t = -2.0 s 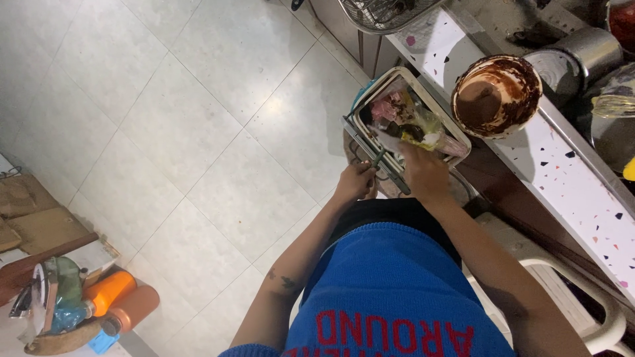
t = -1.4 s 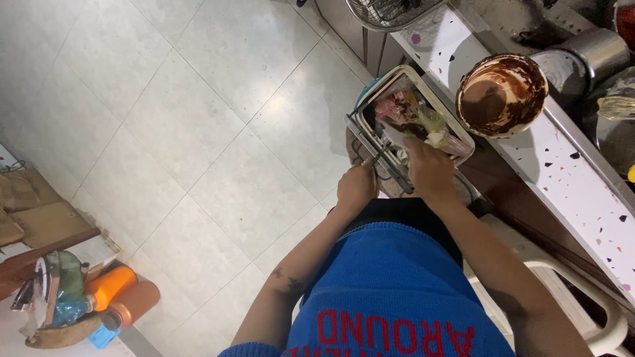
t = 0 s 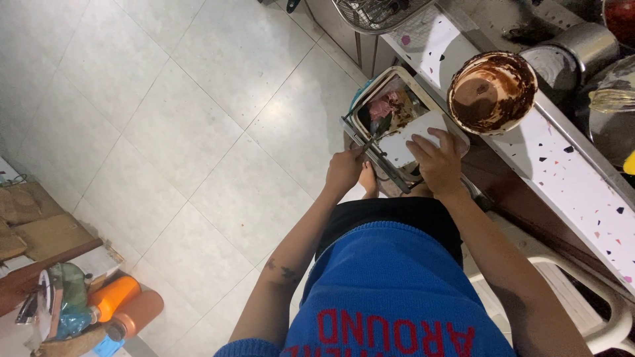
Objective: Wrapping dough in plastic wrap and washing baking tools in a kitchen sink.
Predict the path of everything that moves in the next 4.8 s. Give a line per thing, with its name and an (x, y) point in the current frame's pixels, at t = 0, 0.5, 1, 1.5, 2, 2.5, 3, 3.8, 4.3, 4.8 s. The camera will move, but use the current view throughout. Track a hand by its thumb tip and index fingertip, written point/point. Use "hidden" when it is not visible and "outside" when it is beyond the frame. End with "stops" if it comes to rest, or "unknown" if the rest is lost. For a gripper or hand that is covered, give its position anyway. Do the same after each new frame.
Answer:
white plastic dough scraper: (411, 138) (414, 144) (419, 147) (614, 150) outside stops
green silicone spatula: (368, 145) (371, 147) (367, 149) (365, 140) (457, 125) outside (610, 128) (466, 147) (445, 94) (434, 115)
chocolate-smeared yellow bowl: (492, 93) (492, 93) (492, 93) (492, 93) (492, 93) (481, 99) (444, 110) (410, 110) (403, 101) (410, 93)
left hand: (362, 157)/(364, 151) (364, 155)/(370, 157) (360, 155)/(367, 163) (360, 160)/(367, 161) (445, 155)/(446, 142) (467, 101)/(453, 88) (433, 124)/(427, 104) (402, 132)/(396, 105) (393, 122)/(376, 89) (392, 119)/(378, 81)
right hand: (420, 151)/(410, 144) (421, 153)/(414, 147) (427, 157)/(420, 150) (608, 175)/(613, 176) (594, 125)/(579, 121) outside (601, 144)/(589, 145) (484, 157)/(485, 145) (468, 109)/(459, 90) (455, 126)/(447, 114)

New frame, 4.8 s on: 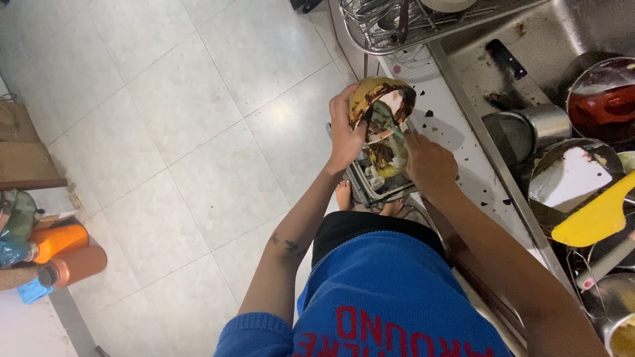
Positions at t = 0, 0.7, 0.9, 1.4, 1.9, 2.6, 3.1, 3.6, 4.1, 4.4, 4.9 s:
green silicone spatula: (399, 134) (406, 167) (402, 156) (395, 157) (403, 171) (406, 162) (411, 144) (414, 153) (410, 154) (411, 149) (413, 137)
chocolate-smeared yellow bowl: (382, 107) (351, 108) (344, 115) (367, 130) (362, 117) (364, 124) (367, 133) (366, 124) (369, 121) (368, 123) (369, 134)
left hand: (362, 124)/(356, 86) (346, 109)/(324, 92) (339, 117)/(316, 103) (370, 138)/(343, 120) (360, 121)/(342, 105) (362, 131)/(350, 110) (369, 130)/(359, 112) (361, 117)/(351, 105) (370, 126)/(357, 106) (369, 128)/(356, 108) (370, 124)/(358, 111)
right hand: (413, 148)/(409, 136) (410, 173)/(412, 163) (405, 173)/(405, 161) (391, 164)/(391, 159) (406, 180)/(406, 169) (413, 170)/(410, 162) (429, 161)/(419, 144) (419, 160)/(418, 155) (415, 163)/(415, 159) (420, 156)/(421, 153) (428, 152)/(422, 140)

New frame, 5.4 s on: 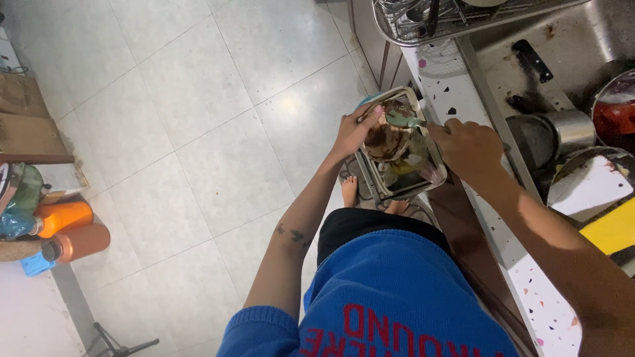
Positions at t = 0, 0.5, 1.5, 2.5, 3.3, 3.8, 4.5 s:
green silicone spatula: (427, 125) (444, 150) (439, 142) (414, 133) (442, 147) (442, 155) (442, 142)
chocolate-smeared yellow bowl: (386, 133) (372, 126) (374, 133) (376, 132) (374, 135) (381, 141) (388, 165)
left hand: (380, 109)/(374, 104) (348, 107)/(353, 101) (345, 112)/(359, 111) (342, 120)/(376, 117) (325, 129)/(370, 124) (341, 126)/(374, 126) (369, 136)/(385, 146)
right hand: (445, 139)/(432, 127) (456, 162)/(455, 153) (449, 154)/(449, 146) (421, 153)/(420, 141) (459, 159)/(455, 149) (456, 163)/(453, 157) (469, 153)/(456, 147)

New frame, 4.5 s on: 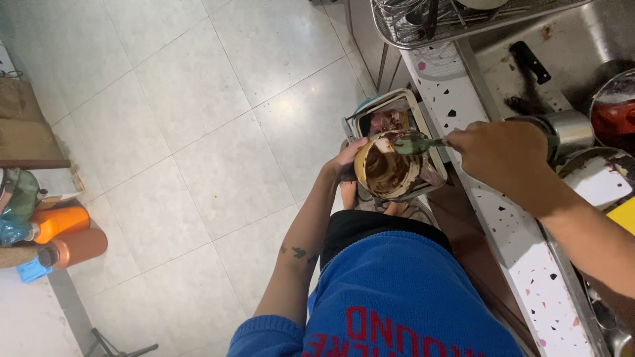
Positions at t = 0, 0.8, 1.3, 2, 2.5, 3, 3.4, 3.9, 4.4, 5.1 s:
green silicone spatula: (443, 142) (448, 142) (436, 134) (429, 147) (427, 140) (433, 132) (428, 141) (444, 132) (420, 139) (430, 125)
chocolate-smeared yellow bowl: (388, 165) (390, 154) (392, 160) (389, 154) (391, 162) (393, 164) (390, 163) (388, 149) (386, 151) (385, 143)
left hand: (368, 136)/(385, 146) (362, 125)/(388, 134) (369, 127)/(388, 136) (364, 124)/(386, 134) (365, 131)/(382, 141) (377, 130)/(394, 138) (373, 128)/(393, 136) (348, 132)/(374, 131) (355, 137)/(378, 120) (351, 130)/(374, 118)
right hand: (469, 152)/(457, 146) (473, 154)/(463, 148) (462, 140)/(446, 133) (455, 151)/(435, 143) (440, 146)/(438, 144) (429, 151)/(427, 142) (413, 151)/(417, 146) (437, 145)/(441, 141) (412, 153)/(416, 149) (424, 142)/(428, 142)

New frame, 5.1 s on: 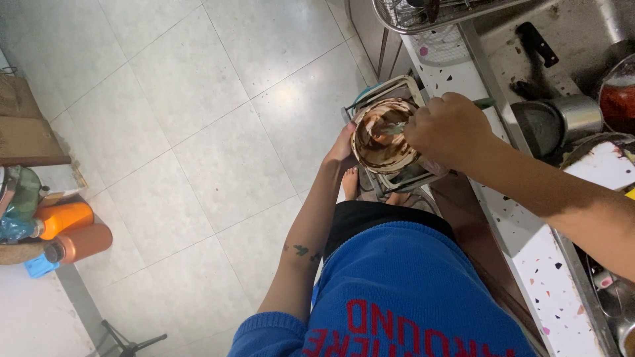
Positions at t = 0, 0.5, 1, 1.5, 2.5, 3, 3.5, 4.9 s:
green silicone spatula: (433, 117) (436, 115) (445, 100) (431, 115) (452, 133) (431, 137) (428, 124) (445, 127)
chocolate-smeared yellow bowl: (386, 136) (392, 126) (394, 124) (391, 119) (379, 99) (388, 117) (400, 164) (401, 160)
left hand: (350, 123)/(374, 109) (352, 127)/(376, 107) (369, 116)/(376, 92) (375, 113)/(381, 82) (377, 116)/(365, 77) (382, 129)/(373, 88) (403, 161)/(409, 116) (384, 147)/(388, 112)
right hand: (427, 135)/(430, 135) (433, 138)/(432, 129) (443, 116)/(444, 114) (420, 134)/(426, 131) (458, 139)/(451, 130) (436, 137)/(439, 138) (433, 129)/(434, 129) (452, 131)/(450, 131)

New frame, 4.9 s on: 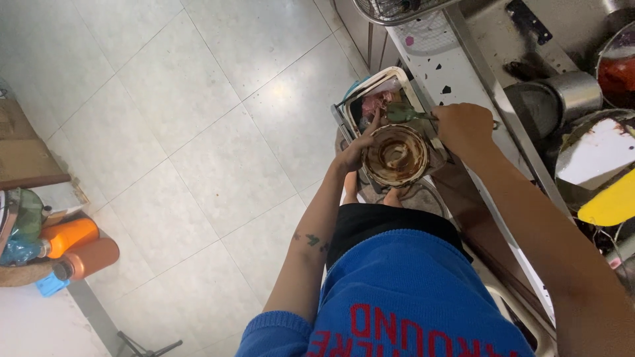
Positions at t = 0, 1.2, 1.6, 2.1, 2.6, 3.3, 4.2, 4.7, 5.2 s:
green silicone spatula: (437, 118) (433, 135) (451, 131) (413, 110) (420, 107) (414, 128) (432, 118) (435, 126) (426, 138)
chocolate-smeared yellow bowl: (395, 156) (381, 166) (375, 140) (379, 112) (384, 95) (385, 93) (399, 98) (387, 91) (392, 93)
left hand: (375, 144)/(378, 107) (361, 155)/(359, 121) (356, 133)/(336, 97) (367, 117)/(338, 62) (359, 98)/(327, 40) (369, 104)/(334, 50) (386, 129)/(384, 62) (375, 123)/(364, 57) (382, 124)/(371, 63)
right hand: (444, 122)/(442, 122) (440, 141)/(444, 140) (463, 145)/(469, 140) (429, 134)/(423, 111) (438, 121)/(431, 104) (420, 138)/(417, 126) (444, 126)/(443, 118) (447, 140)/(446, 133) (433, 150)/(432, 141)

